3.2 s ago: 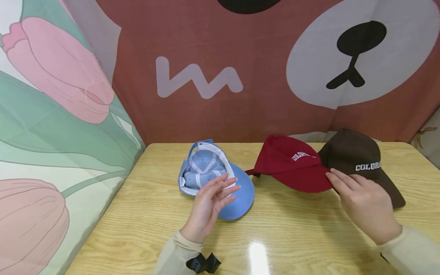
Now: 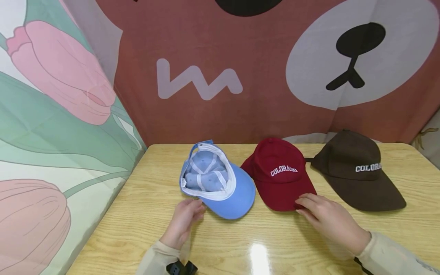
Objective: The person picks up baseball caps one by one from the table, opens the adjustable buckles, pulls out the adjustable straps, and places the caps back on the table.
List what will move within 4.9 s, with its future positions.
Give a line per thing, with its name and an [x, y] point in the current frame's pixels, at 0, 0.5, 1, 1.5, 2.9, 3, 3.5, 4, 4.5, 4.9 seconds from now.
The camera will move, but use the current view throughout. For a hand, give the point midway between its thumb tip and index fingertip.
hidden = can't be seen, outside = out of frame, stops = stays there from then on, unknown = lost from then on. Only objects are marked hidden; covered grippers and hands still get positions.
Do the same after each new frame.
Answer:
light blue baseball cap: [215, 179] [215, 179] [216, 179] [212, 172] [236, 167] [238, 168] [252, 173] [260, 176] [271, 178] [273, 181]
left hand: [203, 202] [215, 206] [213, 205] [209, 201] [227, 200] [228, 201] [235, 208] [243, 208] [216, 187] [228, 181]
right hand: [299, 209] [299, 209] [300, 210] [292, 205] [284, 196] [284, 196] [288, 197] [303, 185] [319, 181] [323, 183]

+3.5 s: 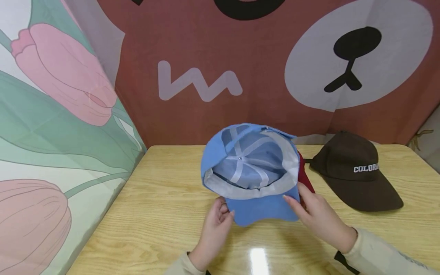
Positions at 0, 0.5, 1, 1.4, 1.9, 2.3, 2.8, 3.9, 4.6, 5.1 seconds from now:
light blue baseball cap: [252, 173] [260, 176] [271, 177] [273, 181] [273, 188] [271, 192] [272, 200] [271, 193] [266, 186] [265, 189]
left hand: [236, 208] [243, 208] [217, 187] [229, 180] [242, 185] [244, 188] [245, 178] [260, 170] [262, 149] [263, 148]
right hand: [288, 196] [302, 185] [318, 180] [322, 182] [321, 185] [318, 189] [306, 191] [278, 151] [270, 143] [270, 146]

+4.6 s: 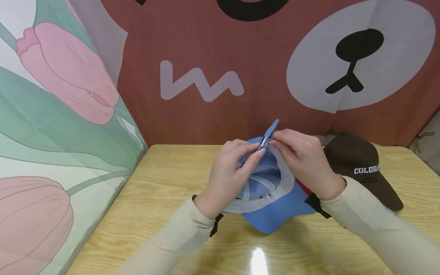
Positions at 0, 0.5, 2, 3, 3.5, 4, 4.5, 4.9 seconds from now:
light blue baseball cap: [266, 186] [265, 189] [268, 202] [267, 203] [267, 205] [267, 202] [269, 187] [267, 193]
left hand: [263, 150] [264, 149] [259, 163] [261, 156] [261, 158] [259, 155] [259, 147] [257, 144]
right hand: [271, 144] [271, 147] [275, 157] [273, 157] [275, 156] [276, 153] [278, 144] [278, 142]

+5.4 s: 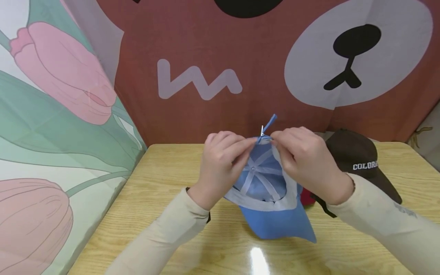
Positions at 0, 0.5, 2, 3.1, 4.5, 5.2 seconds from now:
light blue baseball cap: [267, 189] [268, 186] [271, 195] [271, 205] [271, 205] [273, 207]
left hand: [257, 143] [256, 147] [259, 151] [259, 154] stops
right hand: [274, 140] [276, 143] [281, 147] [273, 152] [275, 152] [278, 156]

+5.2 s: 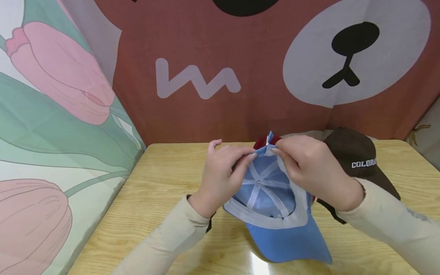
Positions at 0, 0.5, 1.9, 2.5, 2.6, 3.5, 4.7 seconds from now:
light blue baseball cap: [272, 206] [272, 206] [273, 191] [271, 179] [271, 180] [270, 178] [270, 167]
left hand: [258, 156] [258, 157] [255, 153] [253, 143] [252, 143] [250, 145] [253, 160]
right hand: [277, 155] [278, 155] [281, 144] [277, 133] [277, 132] [275, 130] [290, 120]

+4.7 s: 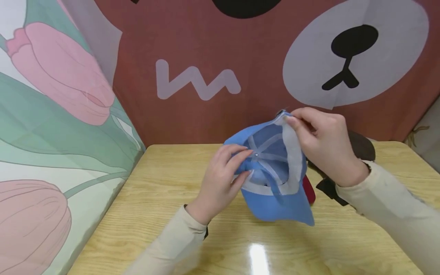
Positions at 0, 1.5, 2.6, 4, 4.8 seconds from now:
light blue baseball cap: [270, 168] [261, 168] [248, 160] stops
left hand: [253, 162] [228, 168] [216, 163] [218, 159] [212, 166]
right hand: [290, 122] [293, 130] [299, 155] [279, 196] [289, 187]

